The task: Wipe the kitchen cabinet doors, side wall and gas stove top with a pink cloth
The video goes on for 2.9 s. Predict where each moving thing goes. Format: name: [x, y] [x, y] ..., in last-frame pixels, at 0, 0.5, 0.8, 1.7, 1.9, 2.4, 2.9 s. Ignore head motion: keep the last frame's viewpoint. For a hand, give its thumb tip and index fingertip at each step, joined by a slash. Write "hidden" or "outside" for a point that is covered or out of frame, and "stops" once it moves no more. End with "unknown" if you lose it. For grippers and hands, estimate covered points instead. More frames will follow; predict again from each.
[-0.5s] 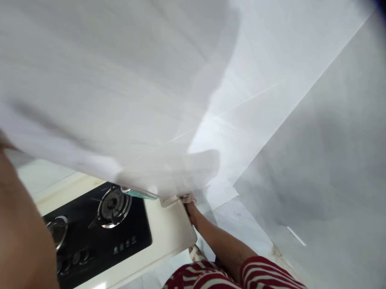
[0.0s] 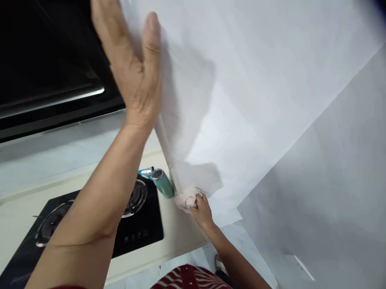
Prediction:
pink cloth: [188, 199] [185, 214] [180, 227] [190, 254] [193, 245] [184, 218] [176, 237]
left hand: [153, 53]/[151, 48] [174, 233]/[180, 222] [178, 236]/[176, 219] [184, 256]/[184, 247] [176, 230]/[182, 232] [188, 231]/[181, 212] [179, 256]/[177, 245]

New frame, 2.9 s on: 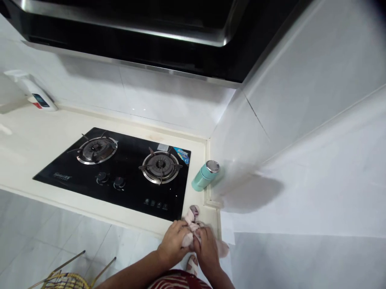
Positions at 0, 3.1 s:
pink cloth: [192, 226] [84, 170]
teal thermos bottle: [204, 177] [192, 194]
teal and steel thermos cap: [212, 167] [196, 187]
left hand: [190, 244]/[192, 233] [76, 173]/[73, 168]
right hand: [197, 236]/[195, 236] [185, 193]/[195, 195]

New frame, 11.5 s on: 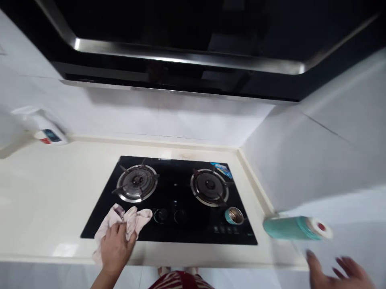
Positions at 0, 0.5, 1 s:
pink cloth: [122, 225] [123, 219] [110, 216]
left hand: [131, 230]/[125, 225] [131, 226]/[128, 223] [118, 217]/[106, 220]
right hand: [300, 256]/[350, 257] [301, 228]/[320, 225] [304, 236]/[317, 225]

